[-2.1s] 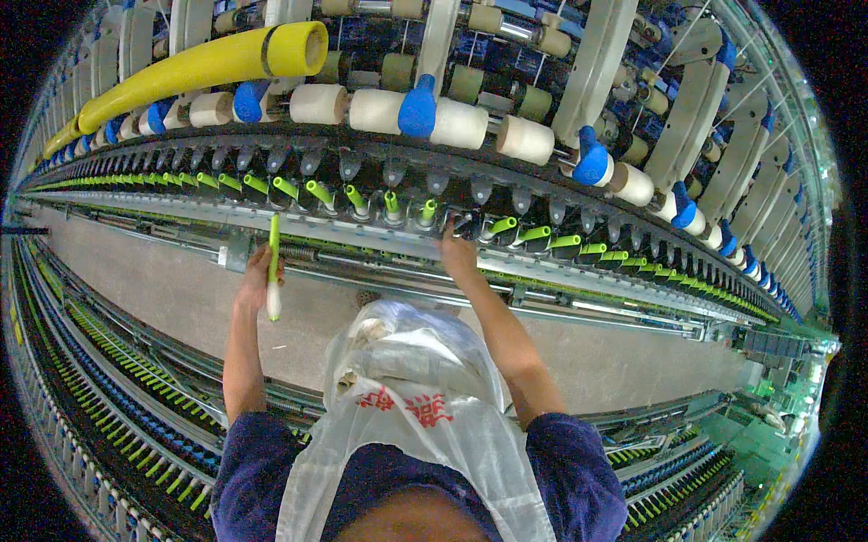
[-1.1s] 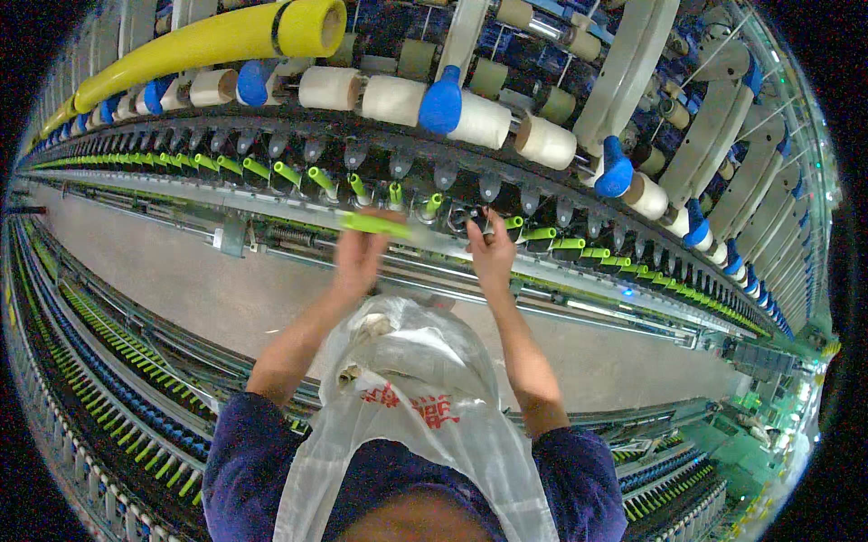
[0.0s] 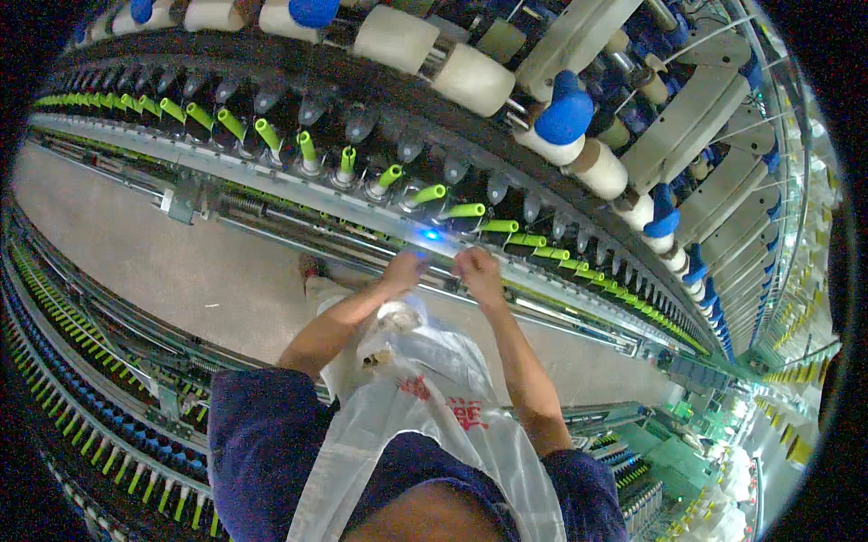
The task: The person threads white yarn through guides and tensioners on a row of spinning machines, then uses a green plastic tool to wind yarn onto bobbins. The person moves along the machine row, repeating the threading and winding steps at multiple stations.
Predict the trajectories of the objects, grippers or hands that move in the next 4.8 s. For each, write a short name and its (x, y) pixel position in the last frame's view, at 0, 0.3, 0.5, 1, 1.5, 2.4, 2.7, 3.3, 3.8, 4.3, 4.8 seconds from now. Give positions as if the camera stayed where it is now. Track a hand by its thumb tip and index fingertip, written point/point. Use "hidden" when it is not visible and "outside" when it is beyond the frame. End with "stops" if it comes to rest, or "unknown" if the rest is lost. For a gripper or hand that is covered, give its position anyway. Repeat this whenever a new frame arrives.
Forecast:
green bobbin with white yarn: (461, 211) (463, 207) (465, 203) (470, 191) (401, 226) (359, 313) (198, 231) (230, 238) (322, 200) (462, 199) (453, 202)
left hand: (425, 270)/(424, 264) (513, 244)/(520, 219) (506, 224)/(506, 214) (480, 192)/(474, 168) (399, 192)/(425, 142) (350, 323)/(362, 301) (208, 223)/(206, 205) (237, 211)/(242, 210) (302, 210)/(302, 185) (443, 207)/(447, 185) (386, 227)/(386, 230)
right hand: (470, 238)/(463, 246) (574, 238)/(593, 196) (632, 127)/(634, 113) (625, 128)/(631, 121) (501, 291)/(456, 275) (578, 217)/(563, 216) (414, 257)/(414, 244) (417, 222)/(426, 205) (434, 215)/(437, 206) (527, 201)/(488, 198) (608, 190)/(563, 183)

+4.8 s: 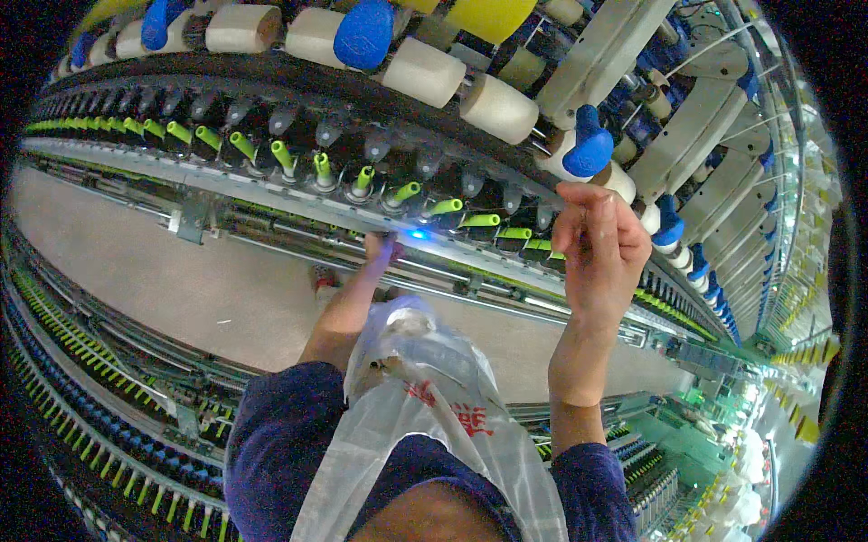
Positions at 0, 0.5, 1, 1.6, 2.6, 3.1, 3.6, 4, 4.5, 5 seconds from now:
empty yellow roving tube: hidden hidden hidden hidden hidden (739, 338) (744, 320) stops
left hand: (392, 236)/(392, 238) (441, 246)/(451, 234) (507, 178)/(504, 184) (502, 283)/(517, 270) unknown
right hand: (603, 202)/(560, 196) (477, 251)/(478, 246) (606, 116)/(625, 85) (476, 349)/(483, 346) (589, 396)/(587, 394) outside unknown

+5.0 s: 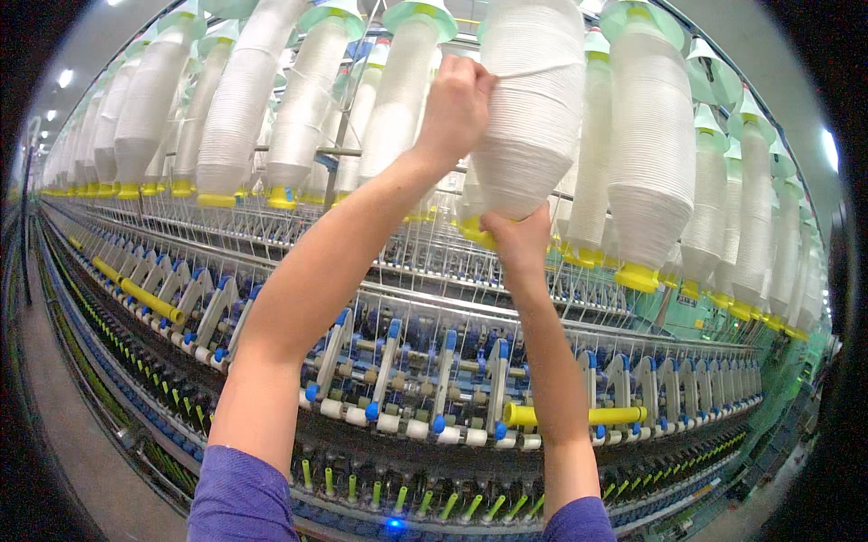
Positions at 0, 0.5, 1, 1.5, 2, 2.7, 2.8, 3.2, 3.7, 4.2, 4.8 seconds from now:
full white roving bobbin on yellow tube: (529, 106) (331, 144) (331, 144) (331, 144) (331, 144) (331, 144) (331, 144) (331, 144) hidden hidden hidden
left hand: (483, 73)/(472, 60) (523, 204)/(537, 175) (544, 169)/(530, 149) (497, 237)/(498, 236) (474, 380)/(480, 356) (490, 360)/(493, 360) (482, 350)/(484, 353) (493, 353)/(492, 357) (482, 369)/(474, 374) (475, 390)/(470, 390) (482, 375)/(488, 375)
right hand: (489, 218)/(511, 195) (546, 154)/(546, 147) (526, 125)/(524, 126) (511, 190)/(521, 189) (485, 303)/(494, 300) (491, 349)/(489, 357) (497, 358)/(497, 361) (507, 363)/(509, 361) (526, 399)/(521, 414) (537, 417)/(526, 429) (526, 409)/(517, 424)

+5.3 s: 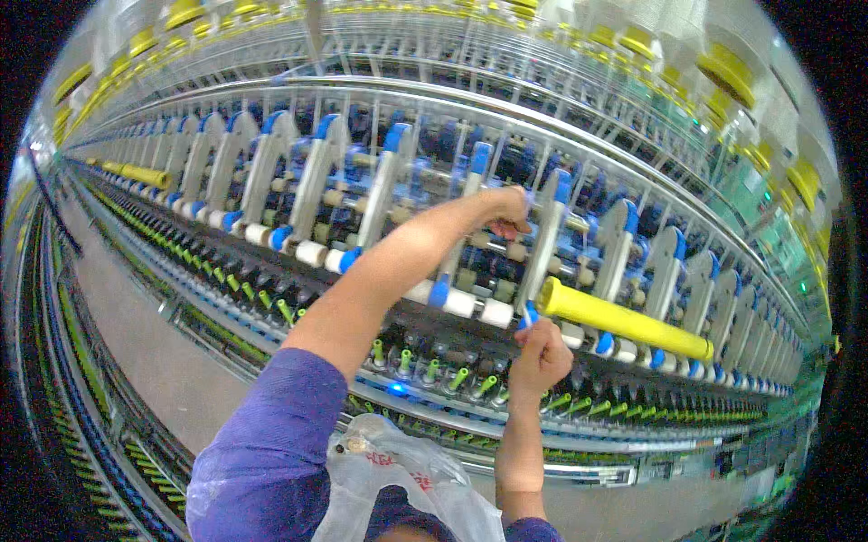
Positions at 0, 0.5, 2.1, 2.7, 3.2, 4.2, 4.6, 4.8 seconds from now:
left hand: (533, 220)/(522, 224) (529, 240)/(517, 235) (360, 448)/(361, 448) (435, 259)/(442, 247) (443, 259)/(439, 255) (350, 428)/(354, 417) (370, 425)/(376, 414) (395, 383)/(405, 367)
right hand: (541, 321)/(523, 335) (543, 166)/(561, 166) (424, 388)/(418, 388) (421, 397)/(414, 401) (424, 410)/(421, 414) (392, 409)/(392, 407) (397, 412)/(398, 408) (425, 427)/(425, 426)

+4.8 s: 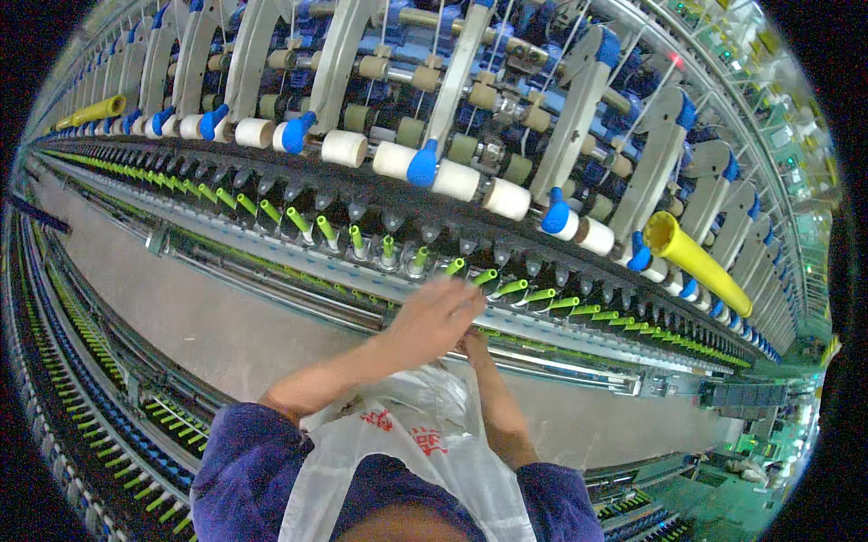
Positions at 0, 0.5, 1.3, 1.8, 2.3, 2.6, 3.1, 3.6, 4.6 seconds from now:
green bobbin with white yarn: (419, 262) (419, 262) (462, 261) (476, 258) (467, 270) (462, 269) (425, 344) (358, 326) (286, 293)
left hand: (465, 313)/(478, 294) (512, 166)/(528, 150) (425, 219)/(451, 212) (466, 272)/(481, 236) (460, 277)/(473, 253) (455, 277)/(465, 255) (434, 355)/(435, 344) (365, 336)/(353, 325) (297, 281)/(295, 277)
right hand: (457, 329)/(456, 329) (485, 383)/(484, 385) (489, 324)/(506, 298) (506, 307)/(499, 285) (496, 290)/(490, 304) (476, 291)/(474, 291) (541, 264)/(538, 268) (515, 305)/(508, 302) (441, 294)/(444, 279)

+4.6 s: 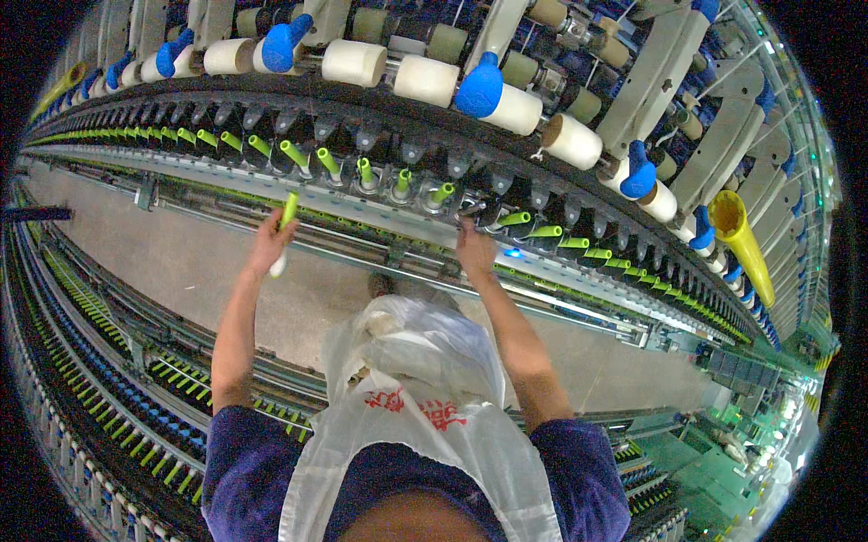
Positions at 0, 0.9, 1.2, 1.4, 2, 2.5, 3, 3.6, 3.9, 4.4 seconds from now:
green bobbin with white yarn: (283, 234) (474, 207) (474, 207) (474, 207) hidden hidden hidden hidden hidden hidden
green bobbin with white yarn: hidden hidden hidden hidden hidden hidden hidden (525, 231) (519, 227) (564, 261)
left hand: (295, 221)/(292, 216) (465, 240)/(463, 228) (446, 239)/(448, 241) (445, 262)/(444, 264) (536, 175)/(537, 175) (522, 189)/(519, 186) (567, 230)/(584, 210) (633, 138)/(674, 100) (527, 242)/(519, 230) (561, 216)/(576, 205)
right hand: (457, 230)/(460, 213) (581, 189)/(540, 179) (602, 200)/(560, 194) (550, 208)/(534, 210) (613, 92)/(625, 81) (556, 266)/(565, 273) (539, 323)/(547, 327) (520, 328)/(526, 327) (530, 325)/(538, 322) (554, 312)/(585, 284)

